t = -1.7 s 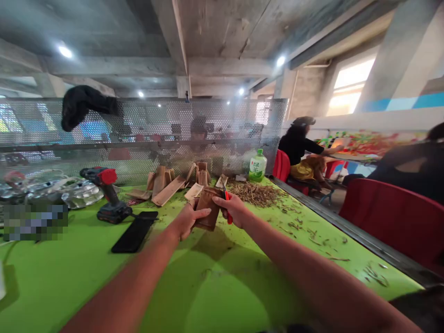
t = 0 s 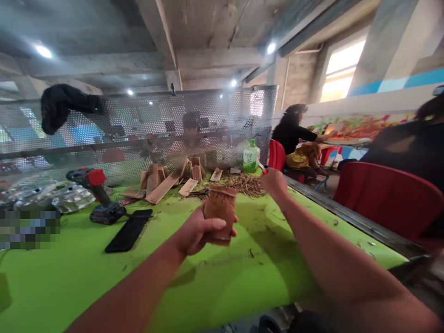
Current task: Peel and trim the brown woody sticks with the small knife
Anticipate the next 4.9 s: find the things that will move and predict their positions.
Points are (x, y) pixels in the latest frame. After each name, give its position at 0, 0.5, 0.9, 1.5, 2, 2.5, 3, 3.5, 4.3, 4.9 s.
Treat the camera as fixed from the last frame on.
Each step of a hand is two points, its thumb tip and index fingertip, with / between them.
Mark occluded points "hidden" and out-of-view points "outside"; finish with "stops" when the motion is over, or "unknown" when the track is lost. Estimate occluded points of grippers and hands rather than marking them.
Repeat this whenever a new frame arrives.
curved brown bamboo piece: (220, 214) (204, 202) (206, 203) (203, 202) (203, 202) (225, 224) (204, 203) (206, 203) (202, 201) (227, 224)
red and black utility knife: (264, 171) (223, 193) (226, 191) (243, 179) (222, 193) (246, 179) (224, 191) (224, 193) (222, 193) (248, 179)
left hand: (224, 223)/(228, 212) (211, 207)/(215, 201) (214, 207)/(215, 201) (213, 207)/(216, 203) (212, 208)/(213, 202) (231, 232)/(235, 220) (211, 207)/(212, 201) (214, 207)/(215, 204) (210, 205)/(211, 199) (232, 233)/(237, 220)
right hand: (259, 178)/(258, 178) (224, 195)/(223, 197) (227, 193)/(227, 195) (244, 182)/(243, 183) (225, 196)/(223, 197) (248, 188)/(248, 189) (225, 195)/(224, 196) (225, 193)/(225, 196) (222, 197)/(221, 198) (249, 186)/(249, 188)

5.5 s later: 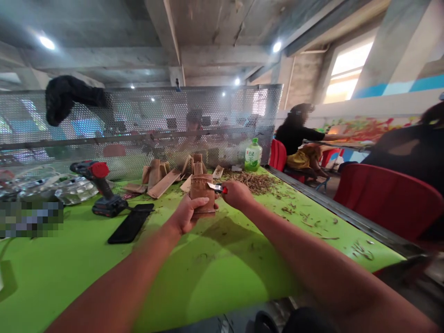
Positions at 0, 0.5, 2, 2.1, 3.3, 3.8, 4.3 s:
curved brown bamboo piece: (202, 194) (207, 196) (218, 209) (241, 226) (223, 212) (207, 200) (236, 223)
red and black utility knife: (223, 190) (228, 188) (237, 178) (254, 175) (244, 178) (221, 191) (250, 177)
left hand: (211, 200)/(212, 194) (215, 202)/(217, 197) (231, 222)/(234, 212) (240, 232)/(245, 218) (229, 218)/(230, 209) (216, 205)/(212, 196) (236, 228)/(235, 216)
right hand: (224, 193)/(223, 194) (227, 190)/(227, 192) (242, 185)/(241, 188) (252, 182)/(252, 183) (245, 184)/(244, 185) (222, 194)/(221, 195) (248, 184)/(248, 185)

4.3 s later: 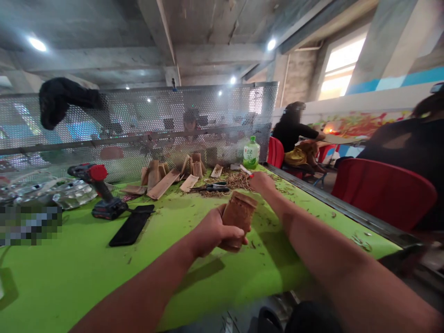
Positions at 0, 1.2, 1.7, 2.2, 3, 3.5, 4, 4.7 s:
curved brown bamboo piece: (237, 220) (206, 198) (209, 201) (205, 198) (189, 188) (181, 185) (189, 187) (203, 198)
red and black utility knife: (250, 175) (230, 182) (220, 190) (226, 184) (233, 233) (245, 198) (259, 182) (215, 190)
left hand: (238, 225)/(236, 213) (215, 206)/(212, 203) (215, 208)/(213, 203) (213, 206)/(210, 202) (198, 193)/(194, 191) (190, 189)/(187, 189) (197, 190)/(196, 189) (211, 203)/(211, 197)
right hand: (248, 182)/(247, 182) (231, 186)/(230, 187) (222, 193)/(221, 194) (227, 188)/(226, 189) (218, 229)/(213, 227) (236, 196)/(228, 189) (248, 180)/(246, 179) (217, 192)/(217, 193)

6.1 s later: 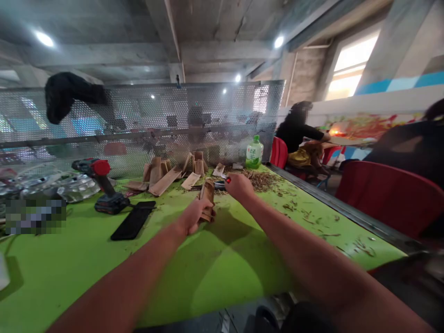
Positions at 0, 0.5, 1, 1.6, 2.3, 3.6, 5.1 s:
curved brown bamboo piece: (207, 200) (207, 200) (208, 201) (218, 208) (205, 198) (209, 205) (203, 198)
red and black utility knife: (228, 179) (218, 189) (220, 185) (251, 174) (217, 187) (223, 185) (215, 185)
left hand: (214, 204)/(214, 203) (214, 206)/(213, 200) (213, 203)/(214, 200) (219, 211)/(224, 209) (211, 204)/(209, 198) (215, 206)/(217, 205) (212, 203)/(208, 200)
right hand: (229, 183)/(227, 184) (221, 191)/(219, 192) (222, 184)/(223, 186) (250, 181)/(250, 183) (220, 188)/(219, 189) (224, 182)/(224, 183) (218, 186)/(217, 188)

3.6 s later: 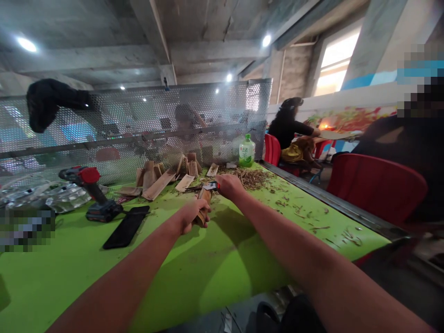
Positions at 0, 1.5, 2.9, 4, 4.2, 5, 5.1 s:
curved brown bamboo piece: (203, 206) (196, 200) (200, 203) (201, 203) (225, 218) (200, 199) (200, 199)
red and black utility knife: (216, 185) (208, 186) hidden (215, 184) (254, 176) (209, 185) (210, 185)
left hand: (208, 207)/(210, 206) (205, 204)/(201, 202) (203, 207)/(212, 209) (208, 207)/(205, 205) (220, 223)/(224, 217) (208, 205)/(208, 199) (208, 206)/(208, 200)
right hand: (217, 183)/(218, 184) (210, 187)/(210, 189) unknown

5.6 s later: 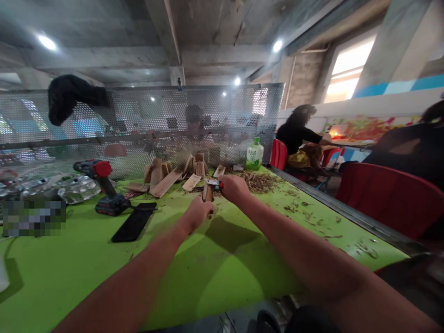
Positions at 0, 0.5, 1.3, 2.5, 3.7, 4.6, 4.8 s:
curved brown bamboo piece: (207, 198) (207, 199) (207, 197) (208, 196) (221, 200) (206, 199) (207, 201)
red and black utility knife: (221, 184) (234, 173) (222, 183) (229, 178) (252, 173) (219, 186) (219, 185)
left hand: (214, 208)/(214, 202) (213, 205)/(217, 199) (214, 206)/(216, 199) (214, 208)/(218, 197) (222, 215)/(221, 211) (212, 207)/(208, 206) (214, 207)/(211, 206)
right hand: (220, 184)/(220, 185) (235, 177)/(234, 177) (222, 184)/(221, 185) (228, 180)/(225, 182) (250, 179)/(249, 179) (219, 185)/(220, 188) (219, 185)/(221, 186)

